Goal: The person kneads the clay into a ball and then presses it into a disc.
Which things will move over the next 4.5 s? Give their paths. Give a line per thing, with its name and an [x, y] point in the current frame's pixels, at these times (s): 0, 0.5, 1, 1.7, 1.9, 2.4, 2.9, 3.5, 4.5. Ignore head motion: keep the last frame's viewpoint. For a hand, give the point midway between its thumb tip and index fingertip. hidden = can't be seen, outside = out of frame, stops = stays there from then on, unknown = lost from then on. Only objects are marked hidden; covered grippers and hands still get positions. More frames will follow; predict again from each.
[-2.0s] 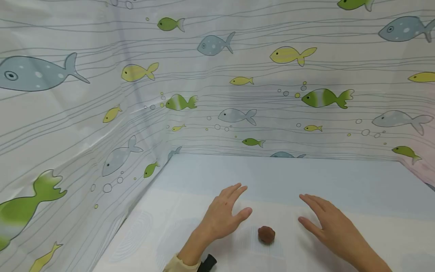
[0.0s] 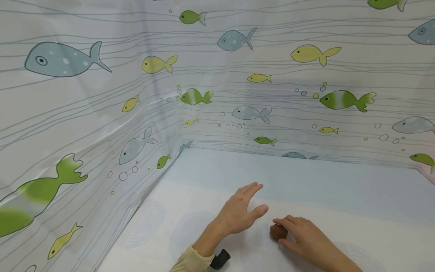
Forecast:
brown lump of clay: [278, 233] [280, 226] [286, 215] [297, 195] [300, 191] [300, 192] [293, 195] [286, 198] [275, 200]
right hand: [273, 234] [274, 229] [281, 216] [292, 196] [296, 192] [297, 192] [288, 196] [281, 198] [275, 195]

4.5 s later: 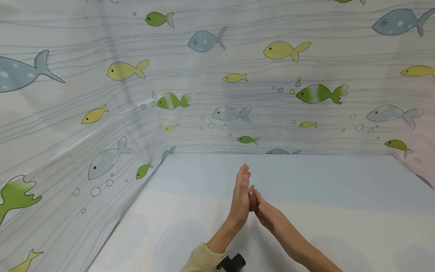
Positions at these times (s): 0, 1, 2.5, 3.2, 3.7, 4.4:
brown lump of clay: [253, 202] [270, 203] [283, 205] [263, 208] [254, 207] [258, 209]
left hand: [242, 171] [261, 180] [272, 188] [253, 178] [242, 174] [248, 177]
right hand: [252, 197] [266, 191] [289, 178] [271, 190] [258, 198] [264, 194]

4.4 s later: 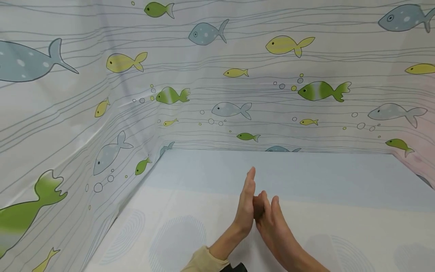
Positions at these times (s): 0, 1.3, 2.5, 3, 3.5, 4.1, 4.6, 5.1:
brown lump of clay: [258, 207] [276, 204] [262, 206] [280, 210] [288, 210] [275, 213] [263, 213] [253, 210]
left hand: [249, 175] [266, 185] [248, 177] [269, 189] [280, 197] [267, 187] [250, 178] [235, 169]
right hand: [265, 192] [278, 180] [271, 188] [285, 182] [298, 176] [281, 184] [270, 195] [261, 200]

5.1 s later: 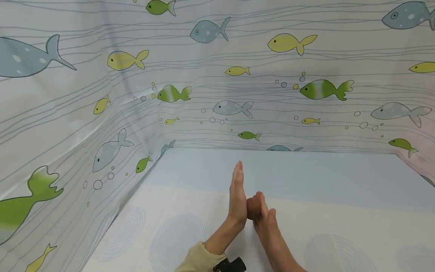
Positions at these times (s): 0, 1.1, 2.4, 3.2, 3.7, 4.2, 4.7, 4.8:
brown lump of clay: [254, 208] [278, 210] [271, 208] [265, 206] [283, 212] [290, 212] [270, 212] [268, 212]
left hand: [236, 166] [268, 184] [261, 176] [253, 174] [274, 187] [281, 192] [261, 177] [258, 176]
right hand: [263, 198] [284, 179] [275, 184] [278, 184] [295, 176] [303, 171] [275, 185] [273, 187]

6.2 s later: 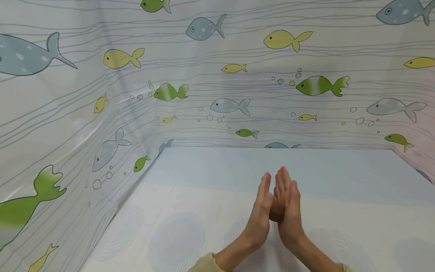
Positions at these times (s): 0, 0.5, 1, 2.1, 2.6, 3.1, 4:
brown lump of clay: [277, 211] [282, 208] [273, 209] [259, 206] [264, 209] [267, 205] [273, 200]
right hand: [285, 173] [291, 169] [274, 176] [267, 182] [269, 181] [288, 172] [281, 168]

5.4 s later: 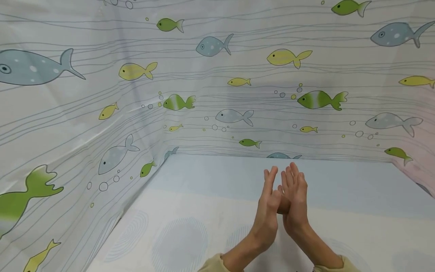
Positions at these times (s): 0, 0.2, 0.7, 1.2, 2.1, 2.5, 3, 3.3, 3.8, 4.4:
brown lump of clay: [283, 204] [282, 204] [273, 204] [262, 202] hidden hidden [282, 201] [275, 202] [266, 204] [259, 202]
left hand: [274, 178] [271, 175] [263, 172] [246, 162] [268, 175] [276, 180] [285, 184] [275, 177] [254, 167] [243, 163]
right hand: [294, 167] [290, 168] [274, 176] [269, 179] [277, 175] [283, 171] unknown

